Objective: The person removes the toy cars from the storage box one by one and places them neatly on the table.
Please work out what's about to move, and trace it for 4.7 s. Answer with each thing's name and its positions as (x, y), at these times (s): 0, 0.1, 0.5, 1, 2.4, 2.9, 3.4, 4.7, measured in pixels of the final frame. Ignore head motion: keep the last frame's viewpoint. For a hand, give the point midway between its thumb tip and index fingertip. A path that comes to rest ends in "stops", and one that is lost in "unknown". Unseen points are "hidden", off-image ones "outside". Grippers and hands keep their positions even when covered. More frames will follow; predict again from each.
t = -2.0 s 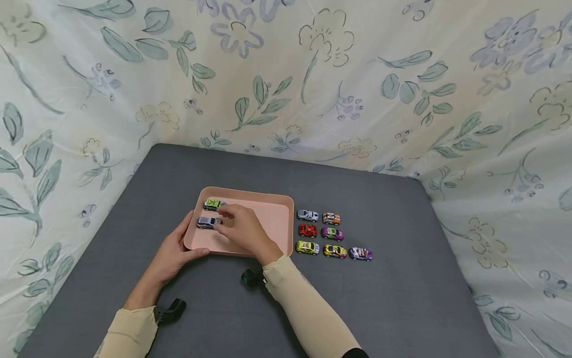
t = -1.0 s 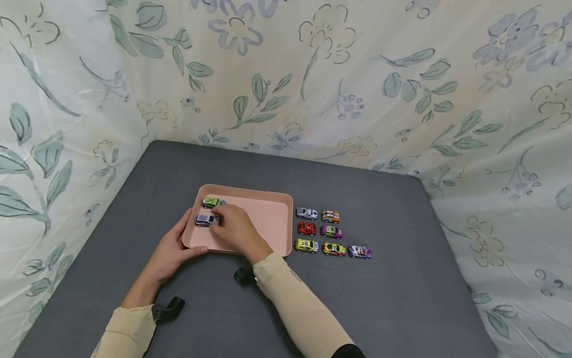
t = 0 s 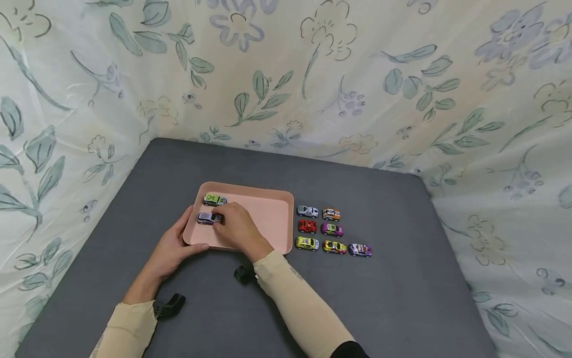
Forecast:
silver and black toy car: (209, 219) (209, 219) (210, 218) (214, 217) (284, 214) (309, 214) (327, 217) (356, 232)
right hand: (214, 218) (215, 218) (214, 218) (221, 217) (290, 214) (314, 215) (332, 217) (368, 231)

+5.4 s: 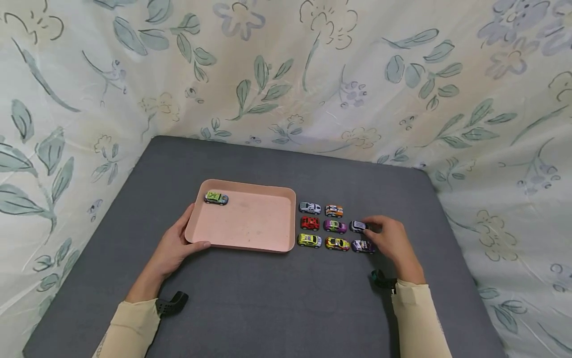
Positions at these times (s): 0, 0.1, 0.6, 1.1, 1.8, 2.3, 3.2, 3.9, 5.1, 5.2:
right hand: (367, 227) (367, 227) (367, 226) (358, 209) (307, 182) (274, 174) (228, 185) (216, 199) (218, 196) (219, 195)

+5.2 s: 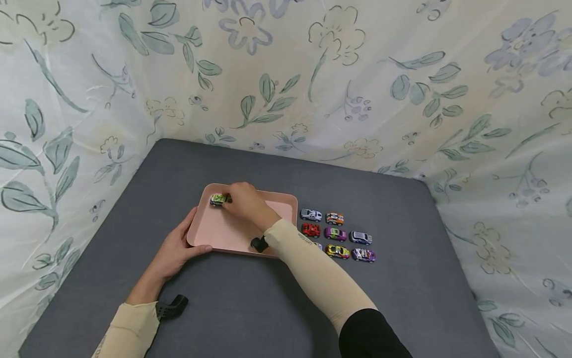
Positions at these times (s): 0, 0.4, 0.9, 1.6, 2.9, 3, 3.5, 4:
green and gray toy car: (222, 201) (226, 196) (242, 193) (271, 191) (342, 196) (345, 197) (362, 209) (361, 215)
right hand: (223, 199) (229, 196) (243, 194) (274, 192) (346, 196) (350, 198) (367, 208) (366, 214)

